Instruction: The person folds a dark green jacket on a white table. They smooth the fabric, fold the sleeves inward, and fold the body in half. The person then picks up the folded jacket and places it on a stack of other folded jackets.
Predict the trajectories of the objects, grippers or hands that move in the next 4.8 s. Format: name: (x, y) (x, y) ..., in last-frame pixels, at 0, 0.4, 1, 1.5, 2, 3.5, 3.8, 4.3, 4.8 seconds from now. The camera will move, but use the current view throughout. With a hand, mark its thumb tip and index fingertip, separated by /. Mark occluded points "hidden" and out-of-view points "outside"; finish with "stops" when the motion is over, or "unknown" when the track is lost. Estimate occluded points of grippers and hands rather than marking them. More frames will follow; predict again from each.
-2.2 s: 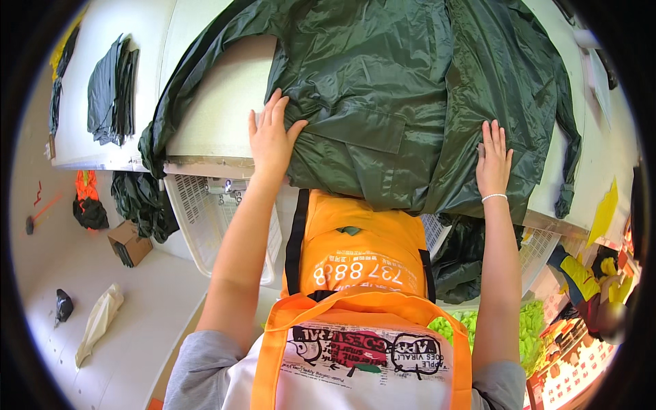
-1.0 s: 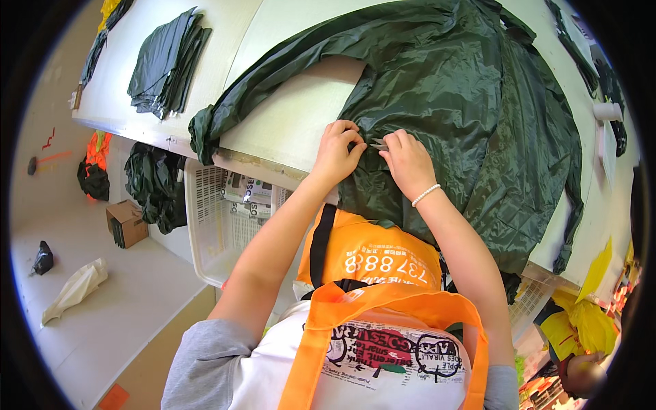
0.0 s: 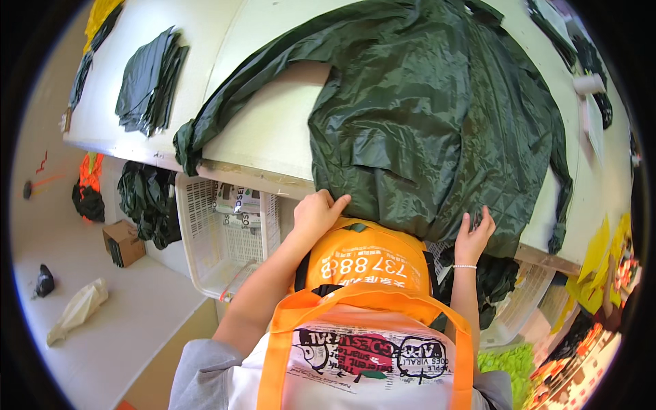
dark green jacket: (446, 113) (447, 118) (452, 119) (449, 115) (452, 121) (444, 110) (436, 106) (457, 104) (397, 68)
small metal thread snips: (373, 159) (390, 171) (415, 190) (435, 145) (420, 187) (427, 177) (405, 167) (365, 151) (315, 134)
left hand: (343, 198)/(327, 208) (313, 193)/(316, 199) (351, 181)/(359, 149) (369, 134)/(370, 128) (404, 172)/(408, 168) (326, 244)/(318, 235) (353, 187)/(345, 149) (331, 100)/(339, 70) (224, 123)/(227, 115)
right hand: (465, 214)/(483, 203) (475, 219)/(493, 213) (416, 184)/(418, 170) (421, 145)/(421, 154) (412, 181)/(419, 183) (413, 175)/(420, 162) (468, 191)/(474, 172) (499, 150)/(500, 132) (306, 127)/(299, 115)

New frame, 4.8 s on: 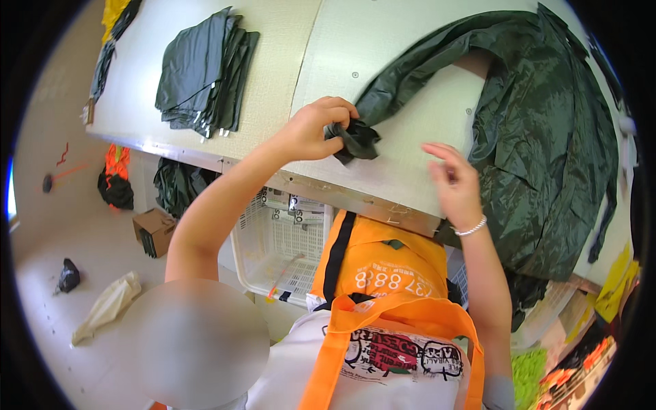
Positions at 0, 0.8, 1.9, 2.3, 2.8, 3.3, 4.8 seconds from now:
dark green jacket: (538, 133) (554, 145) (553, 138) (556, 137) (559, 134) (556, 137) (553, 162)
small metal thread snips: (450, 174) (479, 206) (498, 172) (517, 188) (540, 212) (521, 258) (466, 257)
left hand: (335, 139)/(341, 132) (415, 174)/(424, 180) (414, 107)/(441, 113) (405, 111)/(396, 96) (437, 154)/(416, 145) (403, 174)/(394, 181) (244, 152)/(241, 130)
right hand: (439, 163)/(433, 149) (461, 208)/(489, 188) (456, 174)/(464, 149) (448, 171)/(467, 174) (503, 187)/(516, 208) (507, 228)/(516, 254) (452, 253)/(462, 241)

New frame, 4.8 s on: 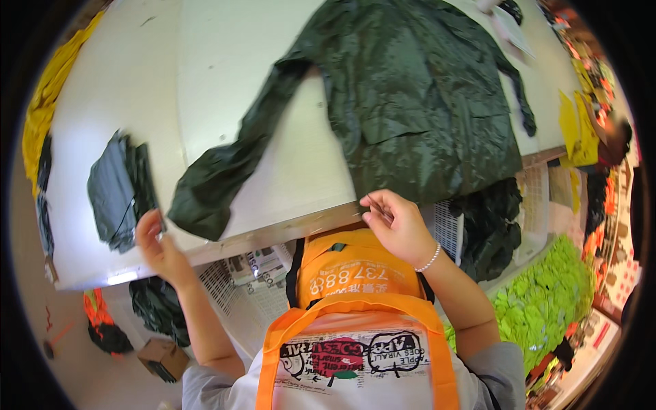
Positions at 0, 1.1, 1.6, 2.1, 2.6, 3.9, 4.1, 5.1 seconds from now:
dark green jacket: (420, 87) (420, 87) (415, 92) (413, 88) (411, 92) (412, 82) (411, 82) (440, 85)
small metal thread snips: (381, 212) (468, 127) (435, 118) (436, 116) (446, 121) (436, 121) (436, 121) (466, 88)
left hand: (171, 232)/(161, 216) (413, 128)/(408, 118) (423, 124)/(423, 118) (425, 125)/(425, 120) (424, 126)/(424, 121) (426, 121)/(425, 119) (425, 121)/(425, 119) (472, 123)/(473, 109)
right hand: (366, 217)/(369, 203) (466, 132)/(467, 121) (438, 123)/(438, 115) (436, 120)/(435, 112) (444, 129)/(443, 117) (441, 125)/(443, 120) (439, 124)/(442, 121) (461, 92)/(463, 94)

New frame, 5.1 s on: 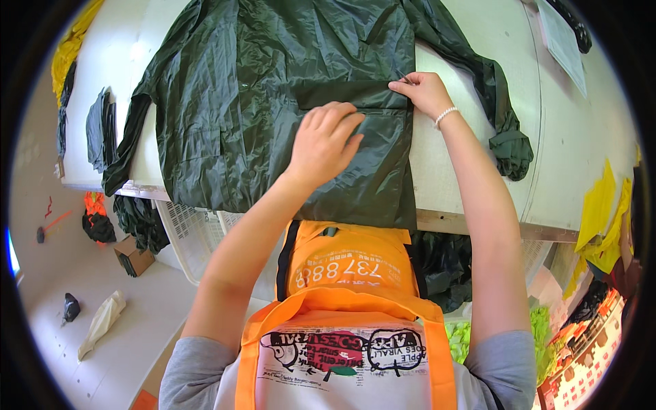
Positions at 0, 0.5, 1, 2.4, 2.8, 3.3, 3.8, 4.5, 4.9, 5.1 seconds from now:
dark green jacket: (272, 82) (274, 79) (281, 63) (293, 96) (287, 110) (274, 105) (280, 104) (283, 106) stops
small metal thread snips: (406, 81) (394, 76) (405, 126) (440, 232) (464, 189) (447, 208) (475, 170) (463, 188) stops
left hand: (357, 138)/(358, 117) (397, 118)/(389, 113) (383, 110)/(377, 109) (435, 173)/(439, 145) (415, 192)/(420, 180) (410, 185)/(420, 169) (418, 168)/(424, 176) (427, 173)/(428, 177) stops
right hand: (390, 85)/(401, 90) (381, 85)/(394, 91) (405, 132)/(413, 123) (443, 218)/(442, 205) (445, 185)/(442, 163) (432, 187)/(436, 180) (464, 176)/(468, 162) (458, 199)/(473, 181) stops

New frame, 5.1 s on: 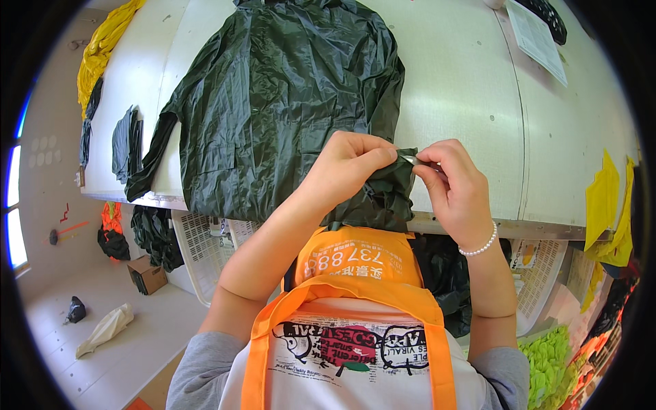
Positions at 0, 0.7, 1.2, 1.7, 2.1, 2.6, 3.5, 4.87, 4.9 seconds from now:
dark green jacket: (279, 108) (275, 106) (274, 108) (273, 101) (272, 104) (261, 102) (254, 115) (266, 106) (267, 106)
small metal thread snips: (420, 163) (430, 162) (415, 187) (436, 166) (419, 158) (431, 172) hidden (449, 196) (449, 195)
left hand: (389, 153)/(394, 159) (381, 157)/(380, 154) (381, 152)/(380, 144) (376, 138)/(377, 116) (386, 147)/(387, 127) (383, 128)/(392, 108) (395, 139)/(380, 144) (375, 191)/(367, 194) (375, 192)/(366, 195)
right hand: (417, 168)/(427, 156) (401, 166)/(407, 156) (405, 173)/(414, 169) (422, 172)/(435, 152) (415, 164)/(427, 152) (403, 194)/(407, 153) (443, 131)/(456, 134) (436, 206)/(446, 185) (435, 206)/(446, 185)

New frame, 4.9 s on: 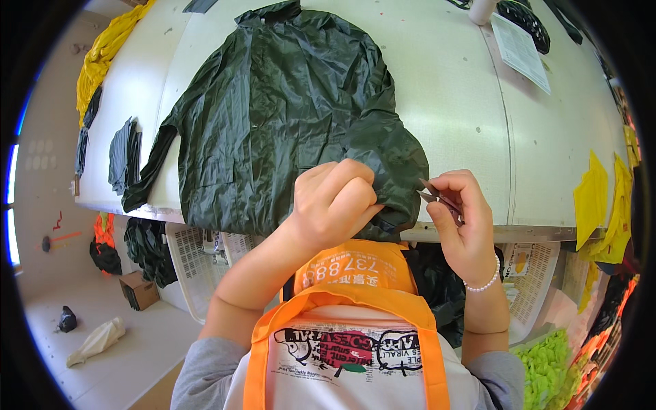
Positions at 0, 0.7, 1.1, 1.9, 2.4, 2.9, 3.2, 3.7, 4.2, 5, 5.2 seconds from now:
dark green jacket: (275, 118) (273, 120) (265, 121) (267, 119) (261, 124) (260, 136) (264, 113) (259, 114) (263, 124) (248, 116) (241, 118)
small metal thread snips: (438, 197) (425, 159) (417, 172) (402, 172) (401, 173) hidden hidden hidden (283, 233) (281, 220) (278, 218)
left hand: (370, 197)/(364, 197) (358, 191)/(356, 165) (358, 183)/(353, 158) (358, 195)/(367, 175) (358, 202)/(365, 182) (248, 224)/(232, 202) (239, 180)/(225, 158) (246, 111)/(235, 91) (251, 176)/(243, 151) (262, 225)/(259, 221) (255, 221)/(251, 218)
right hand: (426, 207)/(435, 188) (390, 162)/(395, 163) (386, 177)/(392, 178) (392, 182)/(402, 168) (393, 176)/(401, 161) (341, 238)/(339, 216) (344, 195)/(341, 171) (318, 94)/(313, 77) (282, 228)/(283, 219) (274, 221)/(281, 217) (270, 218)/(278, 214)

